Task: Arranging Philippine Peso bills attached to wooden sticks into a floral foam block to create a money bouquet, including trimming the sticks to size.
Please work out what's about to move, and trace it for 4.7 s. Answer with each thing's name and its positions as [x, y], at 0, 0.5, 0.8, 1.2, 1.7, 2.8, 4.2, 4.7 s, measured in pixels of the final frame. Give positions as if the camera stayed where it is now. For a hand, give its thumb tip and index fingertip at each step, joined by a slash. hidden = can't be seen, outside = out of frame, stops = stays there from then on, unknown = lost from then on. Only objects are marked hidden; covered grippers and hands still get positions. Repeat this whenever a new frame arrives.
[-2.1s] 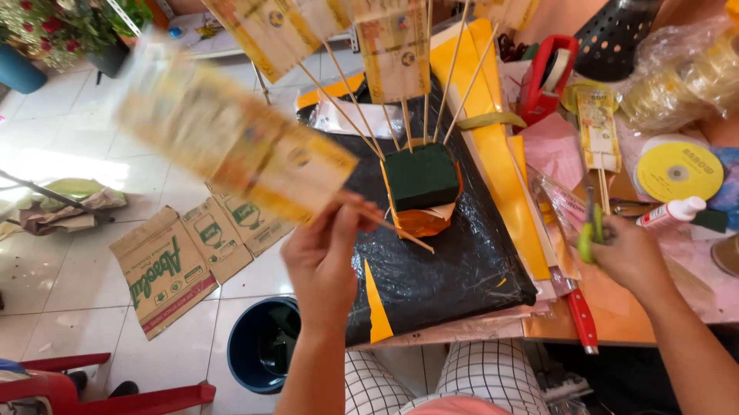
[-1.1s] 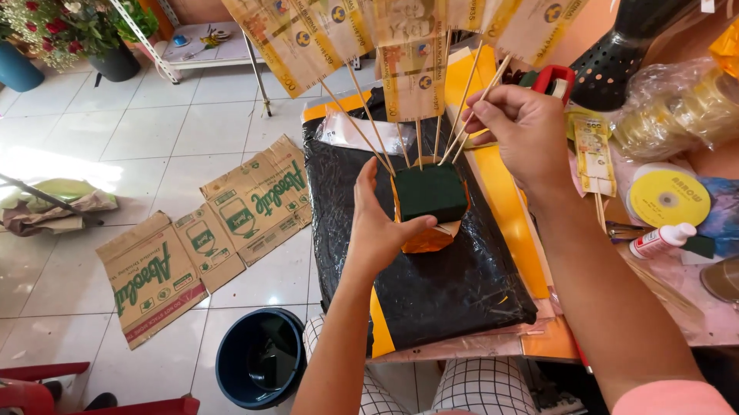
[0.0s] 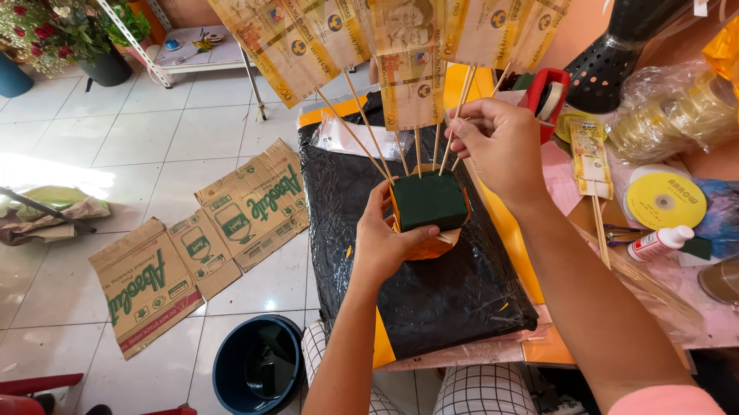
500-peso bill on a wooden stick: [485, 31] [485, 32] [483, 33] [483, 34] [473, 54] [464, 73] [466, 85] [465, 85]
right hand: [455, 122]/[450, 116] [460, 121]/[460, 117] [458, 121]/[458, 118] [458, 123]/[457, 121] [451, 145]/[449, 142] [444, 146]/[443, 152] [443, 161]/[446, 161] [443, 159]/[446, 164]

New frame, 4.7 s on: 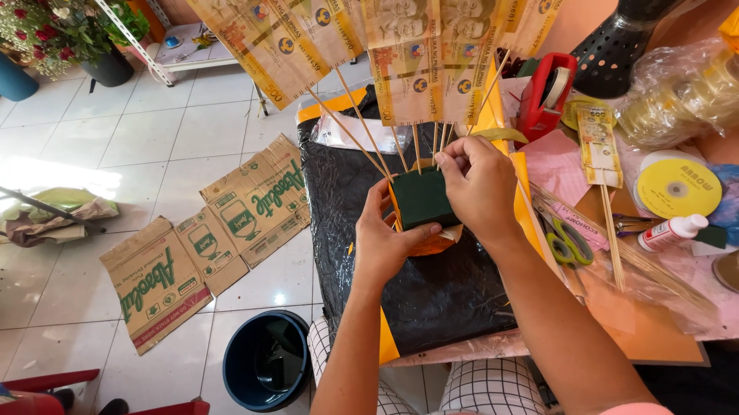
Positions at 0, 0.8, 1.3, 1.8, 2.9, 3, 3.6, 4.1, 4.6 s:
500-peso bill on a wooden stick: [599, 151] [599, 151] [618, 148] [670, 113] [390, 326] [390, 321] [403, 315] [407, 314] [409, 306]
green-handled scissors: [562, 234] [562, 234] [562, 234] [562, 234] [558, 233] [561, 236] outside [612, 400] [618, 408]
left hand: [443, 230]/[397, 178] [434, 224]/[391, 173] [402, 252]/[367, 213] [389, 278]/[384, 259] [447, 332]/[441, 319] [447, 326]/[444, 315] [465, 335]/[467, 326] [472, 345]/[474, 339] [467, 344]/[470, 339]
right hand: [443, 152]/[446, 157] [591, 177]/[594, 175] [613, 226]/[612, 229] [638, 222]/[634, 232] [556, 253]/[567, 245] [560, 255]/[577, 249] outside outside outside

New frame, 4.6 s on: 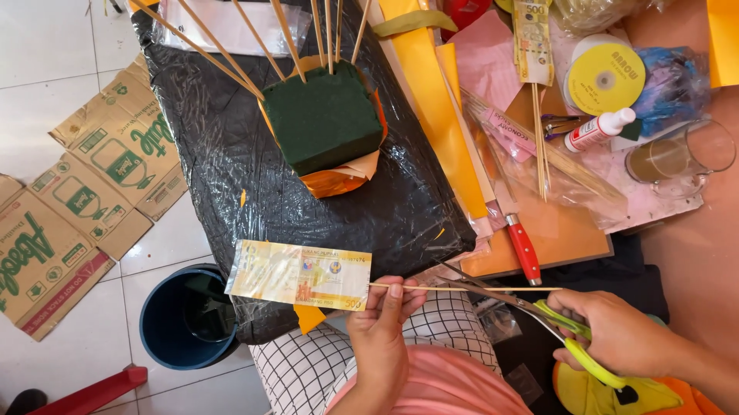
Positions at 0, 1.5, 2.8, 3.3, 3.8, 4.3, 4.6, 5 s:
500-peso bill on a wooden stick: [314, 277] outside outside outside outside outside outside outside
green-handled scissors: [540, 315] [520, 201] stops
left hand: [397, 287]/[400, 281] outside outside outside outside outside outside [239, 19]/[242, 19]
right hand: [555, 358]/[570, 330] [455, 159]/[454, 136] outside outside outside outside [332, 114]/[338, 84] [335, 115]/[336, 95]

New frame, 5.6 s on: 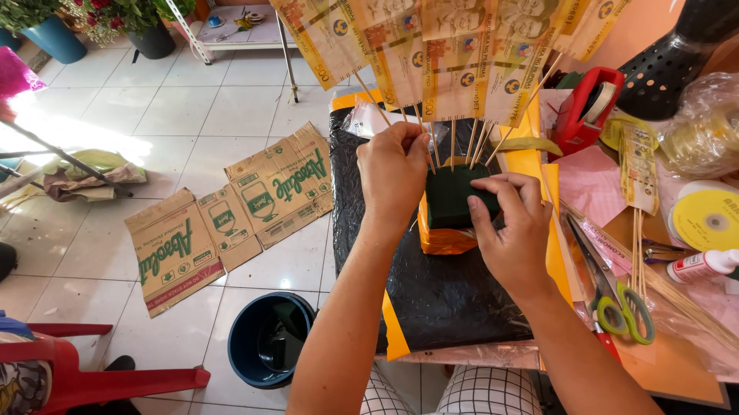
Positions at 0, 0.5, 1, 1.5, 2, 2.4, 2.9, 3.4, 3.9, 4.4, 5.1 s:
500-peso bill on a wooden stick: [398, 60] [395, 64] [390, 65] [386, 66] [394, 65] [407, 59] [410, 59] [414, 70] [413, 75] [414, 76] [416, 83]
left hand: [424, 138]/[427, 139] [423, 142]/[426, 140] [419, 143]/[422, 140] [417, 143]/[421, 141] [419, 142]/[423, 139] [423, 140]/[423, 142] [427, 144]/[426, 147] [429, 151]/[426, 157] [428, 154]/[427, 161] [431, 157]/[428, 165] [426, 145]/[408, 140]
right hand: [472, 195]/[474, 183] [471, 196]/[473, 181] [469, 196]/[467, 144] [444, 160]/[432, 98] [438, 160]/[434, 98] [440, 168]/[438, 113] [457, 202]/[460, 171] [457, 200]/[459, 174] [457, 201]/[457, 183] stops

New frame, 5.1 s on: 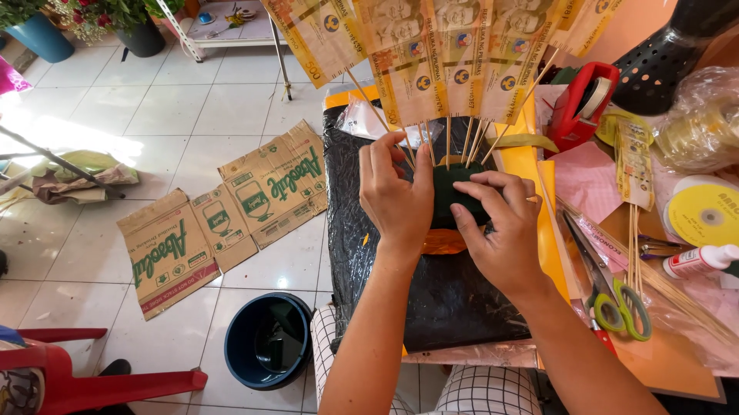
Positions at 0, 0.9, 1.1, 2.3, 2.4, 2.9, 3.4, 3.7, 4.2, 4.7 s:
500-peso bill on a wooden stick: [635, 172] [635, 172] [644, 168] [444, 295] [427, 287] [375, 283] [367, 281] [388, 294] [405, 285] [405, 285]
green-handled scissors: [605, 285] [605, 285] [605, 285] [605, 285] [605, 285] [601, 287] outside [568, 383] stops
left hand: [421, 144]/[403, 139] [402, 282]/[379, 263] [404, 293]/[380, 276] [506, 356]/[501, 330] [480, 333]/[486, 333] [434, 308]/[441, 306] [427, 307]/[435, 305] [448, 323]/[457, 323] [452, 320]/[460, 320] [447, 318]/[453, 317]
right hand: [456, 203]/[454, 184] [646, 224]/[633, 221] [635, 237]/[641, 229] [544, 350]/[537, 348] [529, 359]/[523, 356] [613, 316]/[621, 311] outside outside/[556, 383] outside/[569, 403] outside

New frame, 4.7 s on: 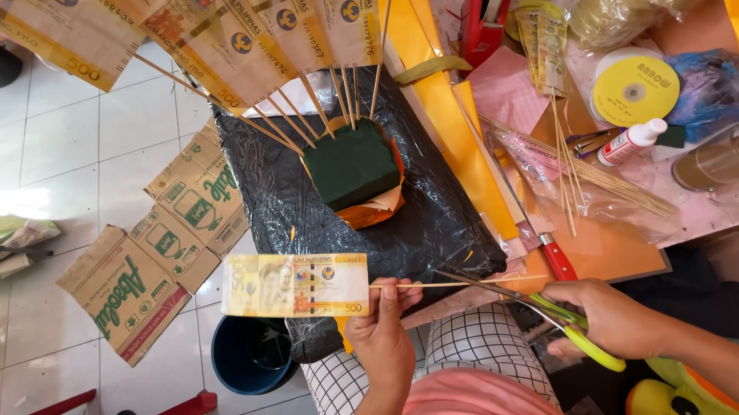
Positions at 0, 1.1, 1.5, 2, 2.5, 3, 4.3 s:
500-peso bill on a wooden stick: [312, 286] [292, 308] [293, 306] [121, 294] [30, 42] [82, 28] [136, 16]
green-handled scissors: [533, 303] [527, 304] [519, 293] [540, 177] [504, 194] [502, 193] [509, 232]
left hand: [389, 289]/[396, 285] [379, 304]/[387, 306] [380, 312]/[388, 310] [264, 273]/[282, 264] [157, 115]/[176, 105] [177, 91]/[197, 84] [215, 90]/[212, 85]
right hand: [545, 352]/[566, 324] [543, 345]/[565, 321] [526, 322]/[556, 312] [573, 209]/[558, 187] [504, 210]/[502, 180] [496, 221]/[490, 189] [455, 196]/[451, 177]

